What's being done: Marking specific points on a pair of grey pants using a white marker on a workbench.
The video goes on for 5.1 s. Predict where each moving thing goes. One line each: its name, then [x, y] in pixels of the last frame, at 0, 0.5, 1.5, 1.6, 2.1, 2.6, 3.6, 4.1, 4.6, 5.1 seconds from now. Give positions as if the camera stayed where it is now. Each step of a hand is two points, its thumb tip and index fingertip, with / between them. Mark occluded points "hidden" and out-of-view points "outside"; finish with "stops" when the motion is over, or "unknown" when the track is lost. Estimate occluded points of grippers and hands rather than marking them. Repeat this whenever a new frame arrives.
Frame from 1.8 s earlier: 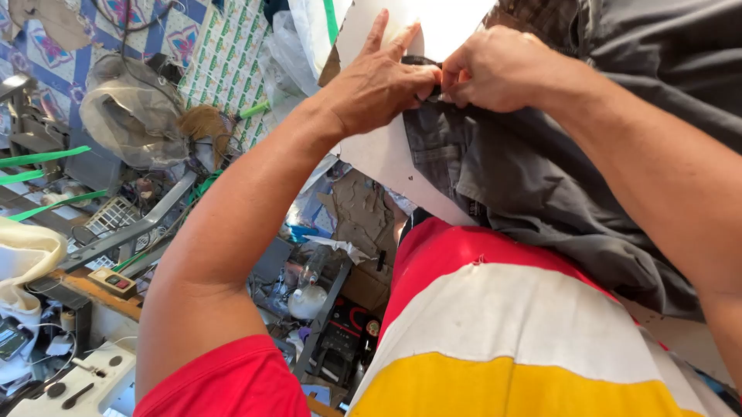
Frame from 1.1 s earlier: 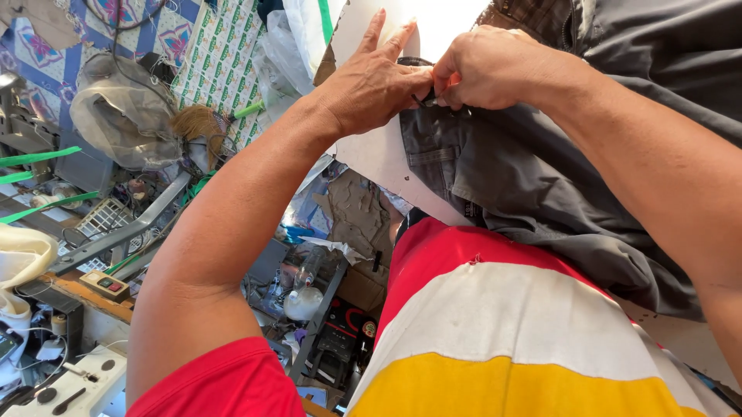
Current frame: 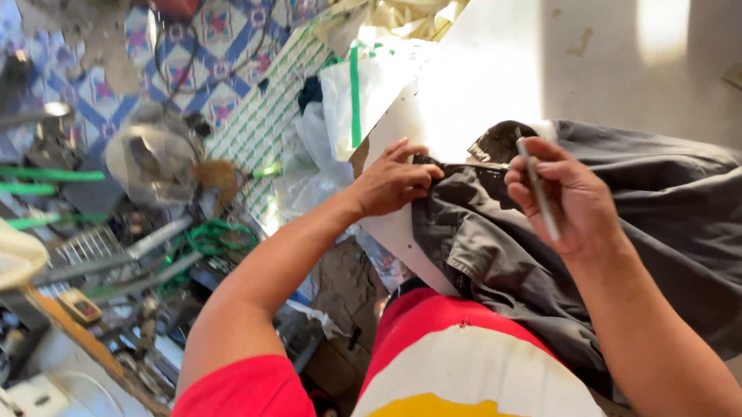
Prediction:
grey pants: [614, 232] [630, 220] [580, 225] [581, 226] [580, 225] [581, 226] [573, 223] [571, 221] [574, 222] [579, 223]
white marker: [538, 189] [536, 161] [478, 191] [476, 192] [474, 193] [476, 189] [472, 188] [468, 193] [475, 195] [475, 192]
left hand: [431, 194]/[426, 186] [427, 192]/[426, 194] [423, 194]/[419, 190] [421, 195]/[418, 192] [421, 196]/[418, 191] [420, 195]/[416, 193] [419, 186]/[410, 195] [415, 184]/[408, 195] [418, 208]/[414, 194] [425, 198]/[417, 193]
right hand: [541, 169]/[530, 146] [531, 173]/[517, 147] [443, 186]/[448, 188] [443, 187]/[446, 188] stops

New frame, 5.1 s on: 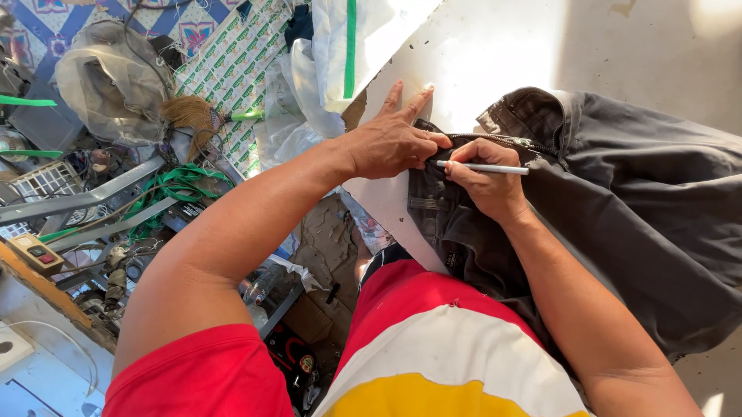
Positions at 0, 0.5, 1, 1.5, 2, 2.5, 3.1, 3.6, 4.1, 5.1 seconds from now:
white marker: [483, 168] [476, 177] [480, 171] [499, 169] [513, 164] [500, 168] [484, 167] stops
left hand: [426, 168]/[418, 161] [425, 157]/[412, 159] [423, 160]/[414, 164] [420, 159]/[411, 168] [423, 167]/[425, 158] [432, 163]/[426, 160] [423, 160]/[413, 164] [417, 156]/[412, 167] [414, 155]/[407, 169] [408, 173]/[392, 171]
right hand: [445, 163]/[450, 162] [445, 165]/[455, 174] [445, 165]/[453, 169] [462, 161]/[475, 166] [477, 153]/[485, 159] [460, 158]/[468, 163] [445, 161]/[455, 168] [443, 160]/[454, 168] [440, 166]/[449, 173] [441, 171]/[448, 175]

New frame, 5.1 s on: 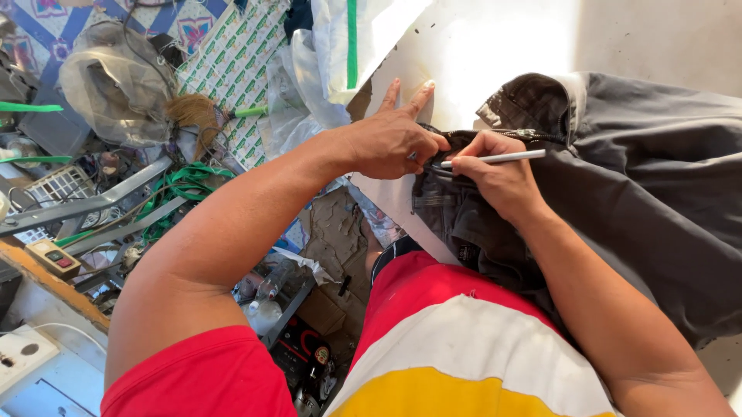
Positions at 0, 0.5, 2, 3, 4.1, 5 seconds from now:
grey pants: [603, 200] [604, 201] [605, 204] [600, 203] [598, 201] [634, 214]
white marker: [494, 159] [500, 163] [495, 166] [487, 173] [482, 173] [540, 228]
left hand: [418, 166]/[401, 164] [424, 172]/[426, 164] [431, 174]/[422, 166] [425, 159]/[421, 166] [420, 170]/[408, 171] [440, 189]/[424, 173]
right hand: [453, 161]/[460, 165] [456, 163]/[466, 166] [458, 163]/[465, 163] [450, 168]/[459, 172] [447, 173]/[455, 178] [504, 205]/[493, 189]

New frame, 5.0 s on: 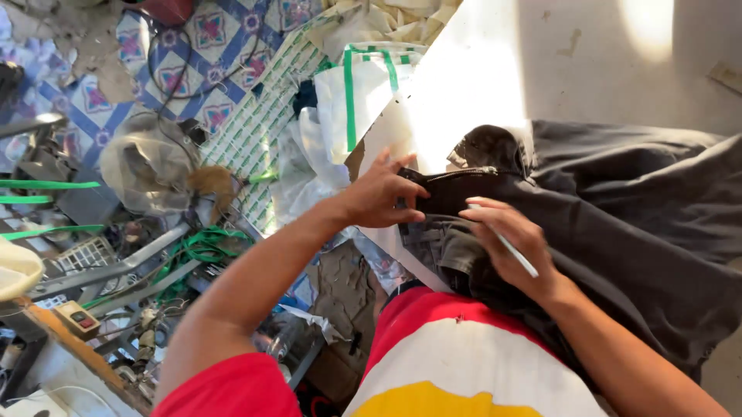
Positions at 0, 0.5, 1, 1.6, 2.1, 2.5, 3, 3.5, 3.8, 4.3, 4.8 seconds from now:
grey pants: [586, 226] [697, 209] [686, 244] [714, 229] [731, 235] outside [683, 201] [668, 186] [668, 188] [647, 196] [661, 209]
white marker: [506, 242] [655, 254] [579, 268] [601, 264] [586, 268] [572, 265] [548, 183] [506, 182] [504, 180] [492, 175] [526, 225]
left hand: [423, 220]/[409, 209] [518, 262]/[511, 220] [525, 245]/[532, 234] [535, 238]/[535, 242] [538, 237]/[536, 239] [519, 237]/[516, 206] [502, 214]/[503, 202] [505, 219]/[509, 221] [511, 218]/[513, 211] [507, 202]/[499, 201] [481, 225]/[475, 205]
right hand: [473, 225]/[463, 213] [628, 237]/[635, 234] [548, 251]/[566, 250] [566, 241]/[583, 242] [568, 254]/[574, 244] [557, 242]/[561, 244] [525, 179]/[527, 168] [491, 166]/[494, 166] [475, 171]/[490, 169] [472, 144]/[491, 156] [496, 212]/[503, 204]

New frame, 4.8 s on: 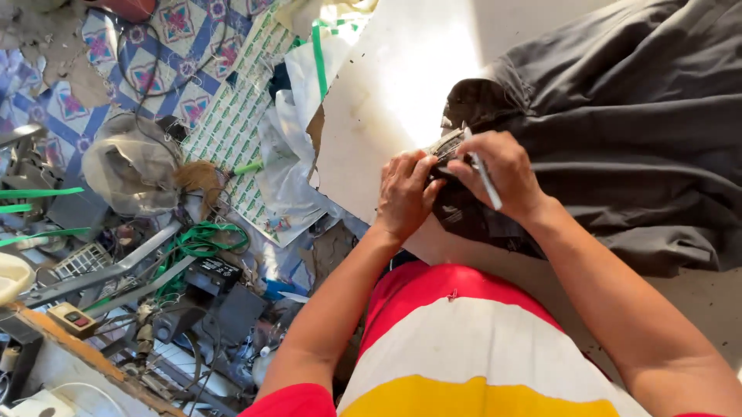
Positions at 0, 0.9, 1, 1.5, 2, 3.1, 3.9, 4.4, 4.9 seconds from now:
grey pants: [609, 139] [579, 138] [581, 137] [580, 133] [586, 126] [581, 127] [577, 131] stops
white marker: [482, 171] [489, 165] [491, 165] [497, 159] [489, 155] [475, 173] [479, 171] [483, 174] [479, 178]
left hand: [443, 180]/[434, 159] [411, 170]/[418, 148] [411, 171]/[420, 150] [438, 180]/[450, 174] [430, 176]/[441, 167] [432, 176]/[438, 175] [433, 177]/[438, 175] [435, 180]/[440, 179] [438, 185]/[441, 183]
right hand: [452, 162]/[458, 153] [467, 160]/[472, 158] [466, 158]/[473, 157] [468, 154]/[458, 144] [453, 164]/[457, 155] [445, 165]/[451, 169] [448, 165]/[454, 168] [450, 168]/[457, 172] [447, 174]/[455, 176]

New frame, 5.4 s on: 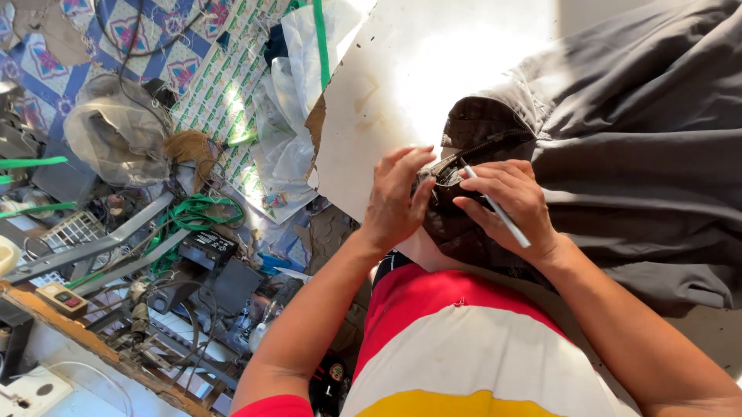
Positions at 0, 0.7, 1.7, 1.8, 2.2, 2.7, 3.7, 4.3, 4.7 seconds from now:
grey pants: [614, 156] [626, 178] [650, 194] [653, 197] [628, 190] [666, 195] [670, 199] [655, 199] [657, 202]
white marker: [495, 205] [500, 224] [498, 268] [490, 267] [492, 268] [538, 160] [537, 202] [555, 216] [559, 215]
left hand: [436, 179]/[437, 156] [452, 169]/[446, 175] [452, 161]/[446, 164] [456, 177]/[448, 171] [437, 202]/[440, 167] [457, 215]/[454, 204] [490, 184]/[505, 157] [488, 179]/[498, 160] [481, 184]/[500, 176]
right hand: [455, 199]/[459, 187] [465, 201]/[477, 214] [466, 235]/[473, 249] [462, 236]/[466, 243] [467, 241]/[468, 242] [545, 139]/[549, 133] [524, 189]/[535, 190] [535, 187]/[552, 188] [537, 184]/[554, 188]

